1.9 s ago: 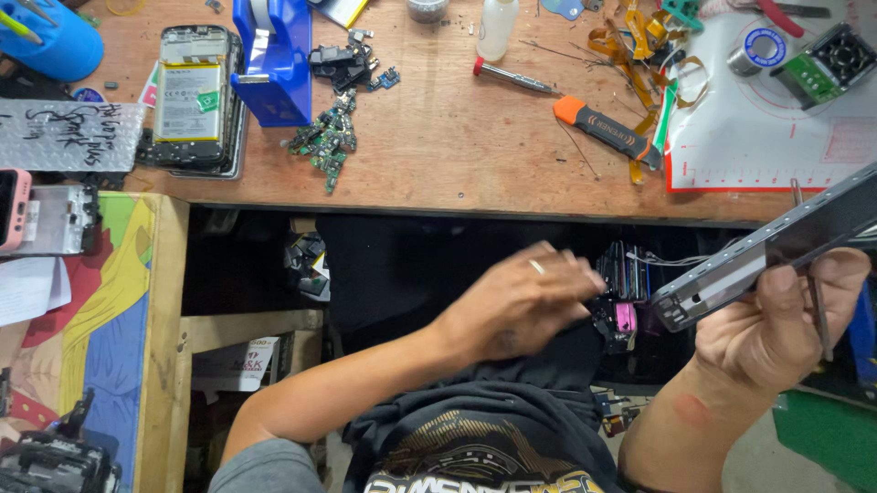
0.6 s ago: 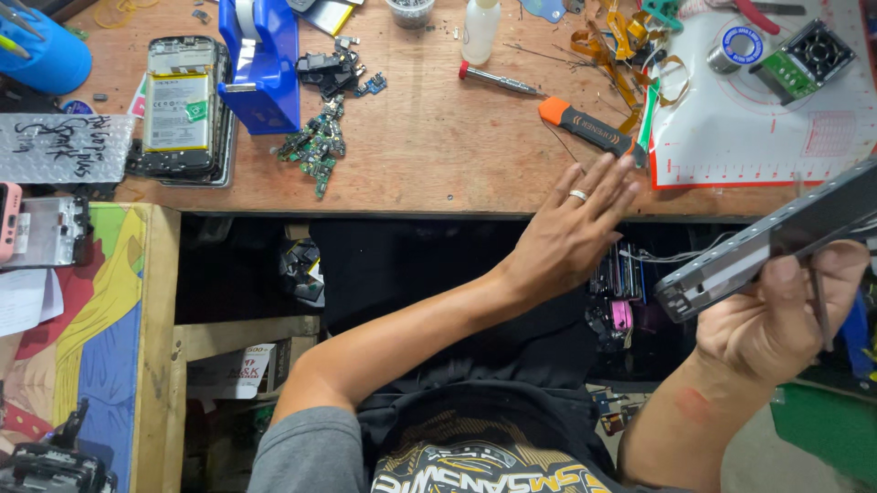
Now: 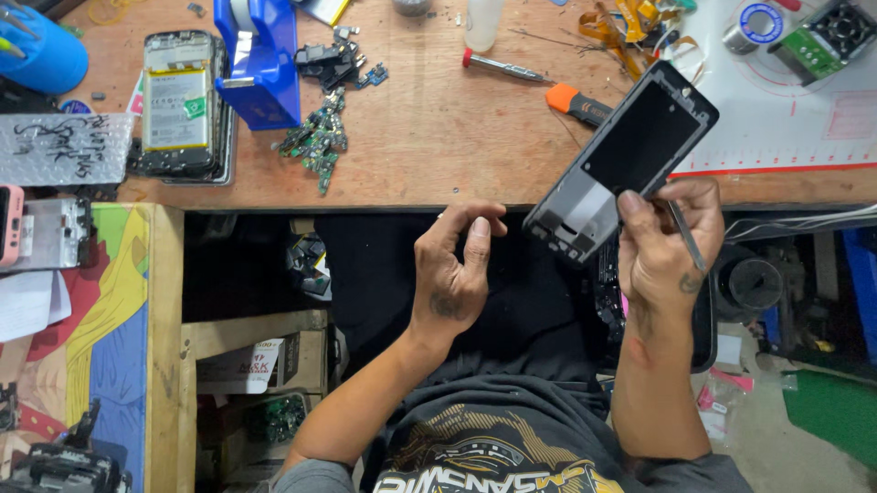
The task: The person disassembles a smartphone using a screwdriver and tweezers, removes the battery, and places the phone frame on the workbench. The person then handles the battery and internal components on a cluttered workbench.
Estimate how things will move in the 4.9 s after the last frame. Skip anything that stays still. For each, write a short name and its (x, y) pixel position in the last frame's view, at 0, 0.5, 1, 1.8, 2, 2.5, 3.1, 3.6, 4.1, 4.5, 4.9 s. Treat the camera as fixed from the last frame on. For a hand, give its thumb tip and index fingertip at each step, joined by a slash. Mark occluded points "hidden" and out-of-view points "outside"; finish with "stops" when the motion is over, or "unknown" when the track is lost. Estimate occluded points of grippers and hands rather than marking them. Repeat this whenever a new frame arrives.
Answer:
black phone mid-frame: (621, 162) (562, 159) (553, 172) (530, 168) (489, 162) (460, 155) (469, 158) (436, 155) (417, 146) (380, 156) (330, 159)
metal tweezers: (682, 230) (639, 211) (629, 217) (604, 213) (558, 198) (565, 185) (507, 183) (593, 175) (529, 177) (501, 160) (491, 161)
left hand: (492, 221)/(502, 209) (501, 226)/(489, 196) (472, 207)/(477, 215) (531, 250)/(503, 181) (469, 202)/(493, 190) (426, 196)/(467, 195) (446, 212)/(471, 198) (410, 202)/(446, 188) (397, 202)/(430, 178) (370, 213)/(400, 183) (345, 238)/(359, 192)
right hand: (627, 197)/(666, 195) (582, 183)/(619, 172) (571, 194)/(606, 182) (548, 198)/(581, 187) (522, 213)/(545, 192) (525, 192)/(538, 177) (479, 168)/(490, 165) (551, 171)/(571, 166) (520, 182)/(503, 164) (506, 167)/(483, 135) (420, 214)/(423, 182)

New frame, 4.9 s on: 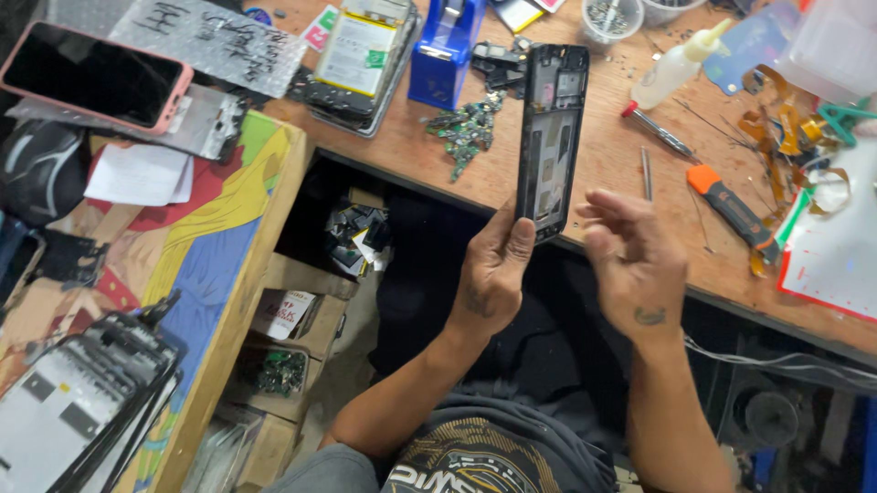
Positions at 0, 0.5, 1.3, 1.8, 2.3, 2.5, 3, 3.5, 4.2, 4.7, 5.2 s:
black phone mid-frame: (552, 142) (306, 152) (69, 372) stops
metal tweezers: (647, 178) (647, 178) (647, 178) (647, 178) (696, 193) (703, 175) (712, 153) stops
opened phone with white and yellow battery: (359, 58) (359, 58) (359, 58) (359, 58) (407, 22) (379, 13) (540, 114) (577, 146) (594, 142) (589, 152) (595, 159)
red-capped precision screwdriver: (660, 133) (660, 133) (660, 133) (660, 133) (660, 133) (660, 133) (660, 133) (642, 157) (683, 173) (676, 181) (677, 190)
left hand: (530, 219)/(547, 182) (364, 261)/(404, 237) (361, 224)/(369, 216) (468, 100)/(447, 71) (442, 51)/outside (417, 36)/outside (576, 159)/(535, 92) (607, 176)/(561, 114) (630, 176)/(585, 113) (617, 190)/(583, 123) (597, 149)/(612, 121)
right hand: (592, 226)/(602, 198) (376, 283)/(388, 201) (148, 463)/(49, 426) (598, 227)/(613, 206) (664, 221)/(674, 210) (680, 209)/(688, 190) (698, 176)/(692, 167) (667, 158)/(666, 141) (680, 167)/(702, 161) (686, 170)/(737, 137) (660, 188)/(737, 151)

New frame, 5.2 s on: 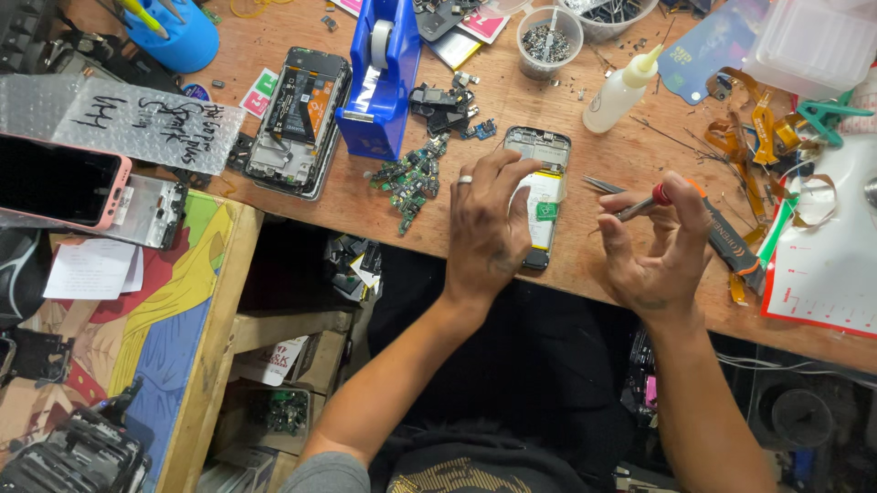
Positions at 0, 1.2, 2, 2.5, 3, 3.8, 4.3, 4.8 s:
red-capped precision screwdriver: (633, 210) (607, 205) (607, 228) (586, 233) (575, 233) (564, 226) (558, 240) (558, 241)
left hand: (525, 190)/(535, 161) (514, 199)/(530, 174) (506, 207)/(528, 179) (508, 207)/(528, 180) (515, 209)/(528, 182) (504, 206)/(525, 181) stops
right hand: (602, 220)/(667, 181) (577, 217)/(645, 181) (569, 242)/(664, 202) (557, 245)/(626, 209) (546, 242)/(604, 203) (540, 254)/(573, 202) (550, 260)/(578, 216) (544, 259)/(576, 219)

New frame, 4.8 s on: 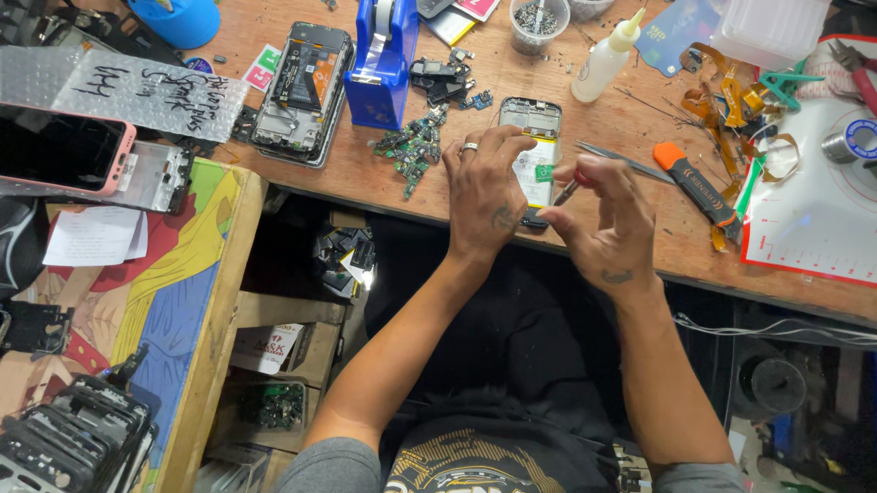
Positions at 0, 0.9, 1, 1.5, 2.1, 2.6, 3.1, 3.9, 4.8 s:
red-capped precision screwdriver: (565, 193) (579, 185) (576, 188) (576, 189) (580, 188) (574, 187) (575, 188) (585, 188) (651, 184)
left hand: (512, 168)/(530, 141) (509, 167)/(530, 142) (509, 167)/(530, 141) (509, 168)/(529, 142) (481, 149)/(508, 127) (485, 167)/(509, 130) (531, 212)/(542, 199) (553, 221)/(546, 211) unknown
right hand: (553, 209)/(584, 166) (565, 198)/(601, 153) (556, 202)/(601, 152) (552, 205)/(599, 156) (557, 196)/(596, 150) (565, 199)/(595, 156) (561, 204)/(602, 160) (579, 200)/(621, 159) (638, 191)/(713, 163)

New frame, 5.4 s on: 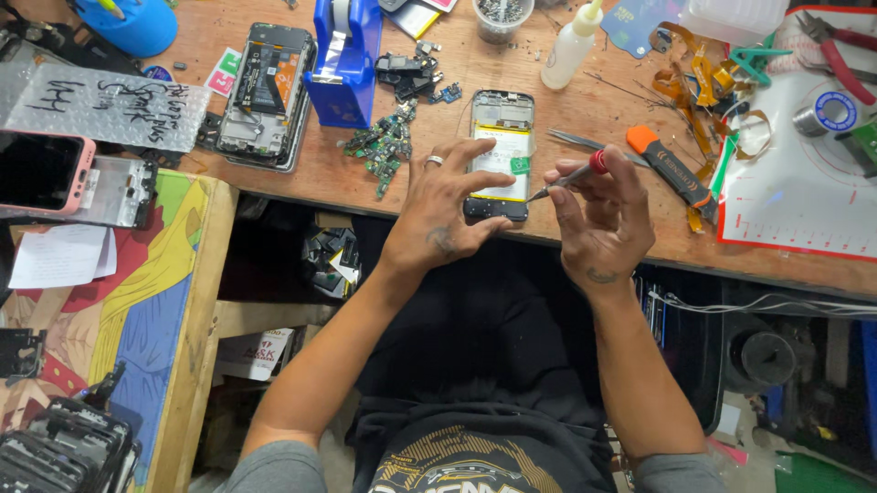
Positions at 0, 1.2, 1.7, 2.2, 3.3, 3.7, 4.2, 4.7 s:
right hand: (558, 194)/(615, 148) (541, 181)/(591, 141) (551, 174)/(611, 133) (542, 182)/(589, 139) (550, 187)/(584, 156) (553, 196)/(584, 164) (540, 190)/(578, 152) (549, 194)/(584, 153)

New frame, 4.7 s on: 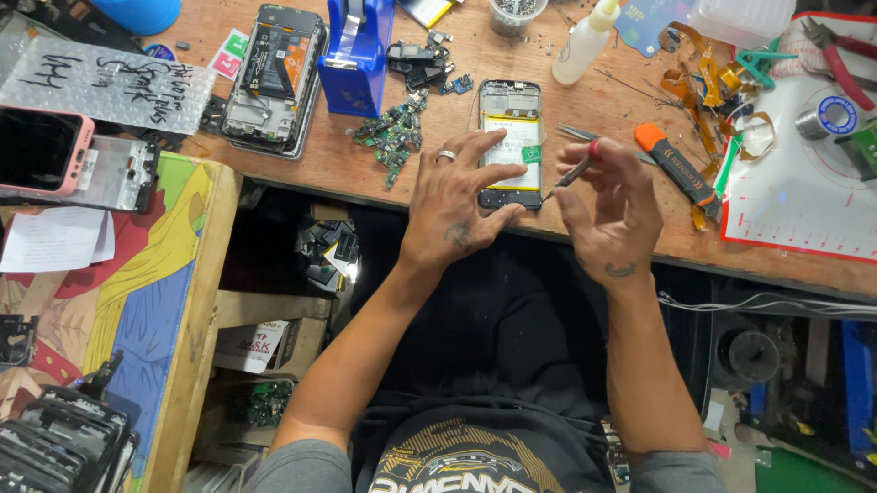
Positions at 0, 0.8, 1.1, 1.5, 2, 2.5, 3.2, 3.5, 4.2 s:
red-capped precision screwdriver: (573, 173) (597, 170) (622, 171) (637, 176) (639, 176) (644, 177) (573, 165) (562, 160) (552, 157)
left hand: (520, 218)/(522, 172) (518, 218)/(522, 176) (547, 217)/(546, 205) (544, 205)/(549, 202) (549, 70)/(523, 72) (533, 23)/(543, 14) (527, 216)/(530, 172) (523, 215)/(527, 175) (524, 216)/(522, 176)
right hand: (564, 189)/(604, 148) (596, 174)/(643, 156) (619, 171)/(669, 156) (633, 176)/(689, 161) (637, 177)/(695, 159) (633, 181)/(694, 163) (544, 189)/(614, 140) (534, 185)/(599, 132) (521, 178)/(567, 131)

